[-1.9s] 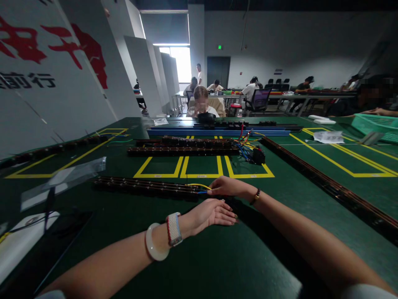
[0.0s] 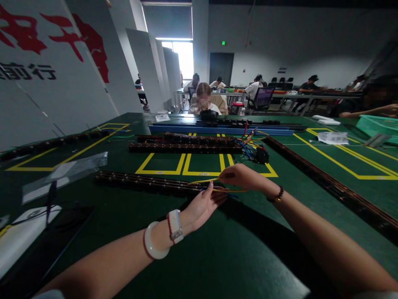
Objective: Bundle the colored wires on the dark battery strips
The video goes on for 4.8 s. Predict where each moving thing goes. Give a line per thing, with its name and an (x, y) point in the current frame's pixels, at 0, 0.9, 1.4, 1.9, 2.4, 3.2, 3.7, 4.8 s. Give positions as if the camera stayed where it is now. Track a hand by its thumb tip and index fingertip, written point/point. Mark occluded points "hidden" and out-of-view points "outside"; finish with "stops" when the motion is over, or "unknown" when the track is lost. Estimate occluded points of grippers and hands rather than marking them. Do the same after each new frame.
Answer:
left hand: (214, 184)/(222, 186) (215, 188)/(221, 192) (214, 189)/(221, 195) (218, 191)/(219, 195) (216, 190)/(221, 199) (207, 196)/(197, 205) unknown
right hand: (221, 181)/(220, 182) (225, 199)/(231, 197) (225, 174)/(226, 171) (177, 174)/(175, 171) (217, 175)/(216, 176) (226, 184)/(222, 184) (223, 184)/(221, 179) (220, 193)/(223, 197)

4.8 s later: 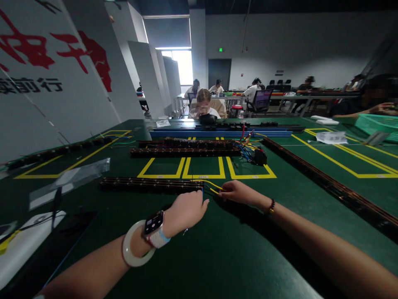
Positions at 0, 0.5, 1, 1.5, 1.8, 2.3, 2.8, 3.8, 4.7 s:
left hand: (211, 203)/(204, 205) (216, 193)/(222, 196) (215, 193)/(221, 192) (213, 193)/(216, 197) (214, 193)/(218, 194) (213, 192)/(222, 195) (216, 196)/(222, 198) (204, 196)/(200, 204) (189, 185)/(193, 179)
right hand: (219, 195)/(222, 199) (217, 192)/(217, 199) (222, 189)/(222, 193) (222, 181)/(222, 181) (220, 193)/(231, 200) (231, 197)/(236, 203) (182, 175)/(182, 171) (222, 182)/(219, 181) (220, 185)/(219, 185)

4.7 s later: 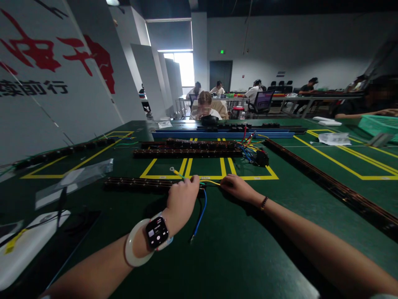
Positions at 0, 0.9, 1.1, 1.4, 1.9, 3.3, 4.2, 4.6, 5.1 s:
left hand: (191, 186)/(195, 179) (214, 198)/(204, 209) (218, 198)/(214, 208) (216, 193)/(221, 196) (216, 192)/(221, 197) (214, 192)/(217, 195) (217, 193)/(224, 202) (216, 194)/(223, 204) (213, 202)/(206, 217)
right hand: (222, 186)/(221, 186) (220, 199)/(221, 202) (219, 198)/(220, 203) (217, 201)/(215, 198) (222, 198)/(220, 204) (224, 203)/(235, 208) (181, 182)/(180, 179) (198, 177)/(196, 175) (220, 186)/(217, 183)

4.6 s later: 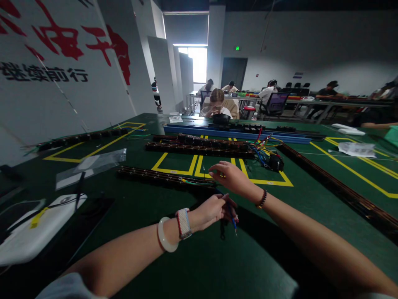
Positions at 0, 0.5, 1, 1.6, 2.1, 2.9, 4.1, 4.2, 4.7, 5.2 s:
left hand: (228, 195)/(235, 206) (224, 202)/(216, 217) (207, 191)/(210, 184) (211, 189)/(219, 183) (237, 224)/(242, 221) (232, 197)/(233, 202) (230, 196)/(235, 201) (229, 195)/(233, 201) (228, 195)/(232, 199) (229, 195)/(233, 197)
right hand: (211, 175)/(209, 173) (232, 187)/(228, 184) (232, 188)/(229, 186) (233, 187)/(230, 187) (231, 194)/(232, 199) (232, 197)/(231, 204) (238, 201)/(231, 202) (239, 195)/(233, 195) (236, 181)/(236, 181) (238, 226)/(235, 205)

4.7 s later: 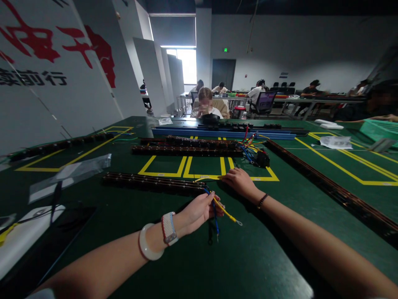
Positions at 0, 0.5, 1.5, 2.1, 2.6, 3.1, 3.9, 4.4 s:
left hand: (215, 194)/(219, 198) (216, 195)/(220, 196) (219, 199)/(226, 200) (218, 195)/(219, 209) (209, 203)/(200, 215) (191, 192)/(195, 182) (216, 212)/(227, 201) (213, 208)/(202, 210)
right hand: (224, 180)/(224, 179) (225, 224)/(222, 204) (182, 185)/(182, 182) (226, 183)/(221, 179) (226, 188)/(221, 188) (227, 186)/(222, 185) (225, 183)/(222, 185) (224, 191)/(225, 192)

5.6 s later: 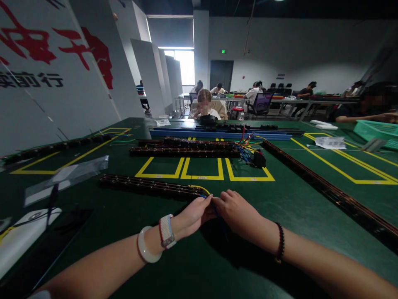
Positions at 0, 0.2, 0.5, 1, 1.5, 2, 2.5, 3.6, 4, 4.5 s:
left hand: (213, 196)/(221, 201) (214, 197)/(221, 201) (213, 196)/(219, 201) (214, 198)/(220, 201) (214, 198)/(221, 201) (216, 199)/(221, 207) (218, 200)/(224, 207) (213, 205)/(205, 220) (212, 203)/(202, 209) (195, 196)/(200, 183)
right hand: (220, 209)/(214, 205) (225, 205)/(222, 207) (226, 188)/(226, 192) (222, 184)/(220, 183) (228, 208)/(222, 197) (213, 179)/(212, 181) (177, 187)/(175, 183) (223, 189)/(220, 187) stops

